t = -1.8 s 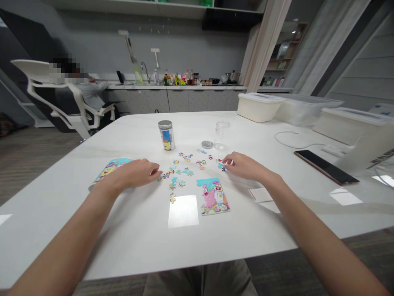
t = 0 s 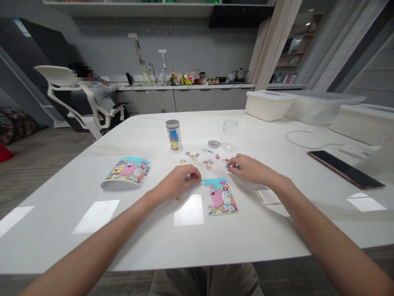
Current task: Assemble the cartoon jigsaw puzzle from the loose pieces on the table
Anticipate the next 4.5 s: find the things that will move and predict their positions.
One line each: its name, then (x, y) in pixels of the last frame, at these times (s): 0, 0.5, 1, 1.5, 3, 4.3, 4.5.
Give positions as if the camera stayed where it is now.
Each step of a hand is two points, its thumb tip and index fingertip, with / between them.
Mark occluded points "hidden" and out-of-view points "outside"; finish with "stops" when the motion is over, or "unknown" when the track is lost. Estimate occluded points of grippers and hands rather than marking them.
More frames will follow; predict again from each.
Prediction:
left hand: (198, 179)/(200, 182) (201, 182)/(201, 183) (198, 187)/(203, 188) (198, 188)/(203, 190) (184, 176)/(174, 176) (179, 169)/(180, 172) (178, 169)/(179, 171)
right hand: (229, 168)/(227, 169) (220, 175)/(215, 177) (218, 187)/(209, 189) (219, 187)/(210, 189) (232, 165)/(229, 163) (237, 165)/(225, 161) (238, 166)/(225, 160)

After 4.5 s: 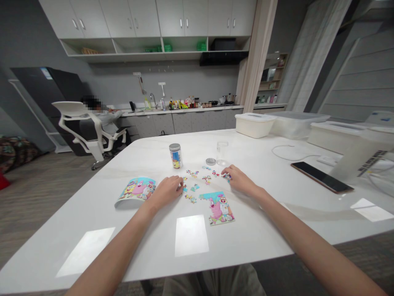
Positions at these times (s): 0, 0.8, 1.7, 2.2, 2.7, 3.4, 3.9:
blue and pink puzzle piece: hidden hidden hidden hidden (225, 177) (226, 169) (225, 180)
left hand: (182, 186)/(183, 188) (188, 189)/(191, 189) (174, 182)/(179, 182) (176, 182)/(179, 182) (180, 184)/(181, 181) stops
right hand: (234, 179)/(222, 176) (232, 180)/(221, 177) (234, 179)/(224, 174) (228, 183)/(221, 174) (227, 174)/(224, 164) (229, 172)/(228, 160) (235, 174)/(228, 169)

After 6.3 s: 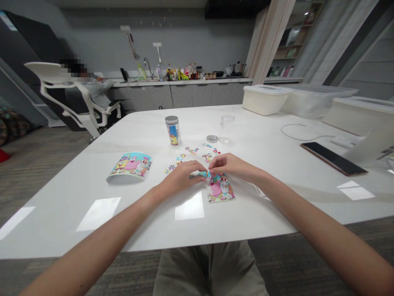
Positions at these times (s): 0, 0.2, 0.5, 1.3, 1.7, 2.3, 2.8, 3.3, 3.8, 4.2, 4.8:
left hand: (206, 179)/(208, 174) (206, 179)/(208, 175) (205, 180)/(206, 177) (200, 185)/(205, 188) (201, 186)/(207, 188) (202, 187)/(208, 189) (196, 182)/(202, 176) (179, 168)/(178, 164) (193, 173)/(188, 160) (185, 164)/(185, 161) (177, 162)/(177, 160)
right hand: (210, 174)/(210, 172) (209, 175)/(209, 173) (217, 169)/(214, 172) (221, 180)/(212, 185) (220, 182)/(213, 187) (220, 183)/(214, 188) (233, 155)/(230, 154) (234, 164)/(230, 162) (226, 157)/(218, 158) (223, 161)/(221, 159) (220, 162)/(220, 158)

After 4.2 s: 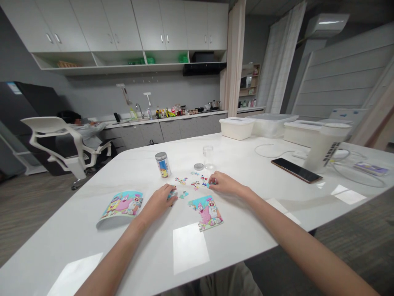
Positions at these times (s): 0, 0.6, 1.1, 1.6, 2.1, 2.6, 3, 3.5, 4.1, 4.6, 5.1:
left hand: (176, 196)/(177, 193) (168, 194)/(169, 193) (165, 195)/(165, 194) (160, 201)/(161, 205) (169, 198)/(168, 202) (167, 198)/(157, 206) (173, 203)/(164, 206) (175, 203)/(166, 206) (176, 203)/(166, 205) (177, 204)/(168, 208) (176, 204)/(172, 201)

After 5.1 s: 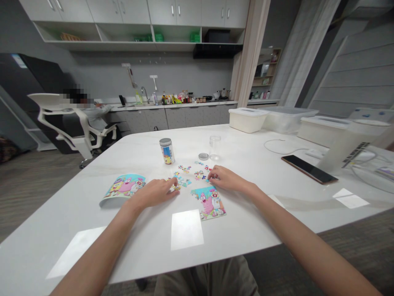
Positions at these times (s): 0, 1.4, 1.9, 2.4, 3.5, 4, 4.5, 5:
left hand: (178, 191)/(174, 188) (174, 188)/(175, 193) (175, 187)/(174, 194) (175, 195)/(176, 194) (174, 195)/(173, 197) (177, 193)/(171, 198) (178, 191)/(175, 193) (179, 193)/(176, 193)

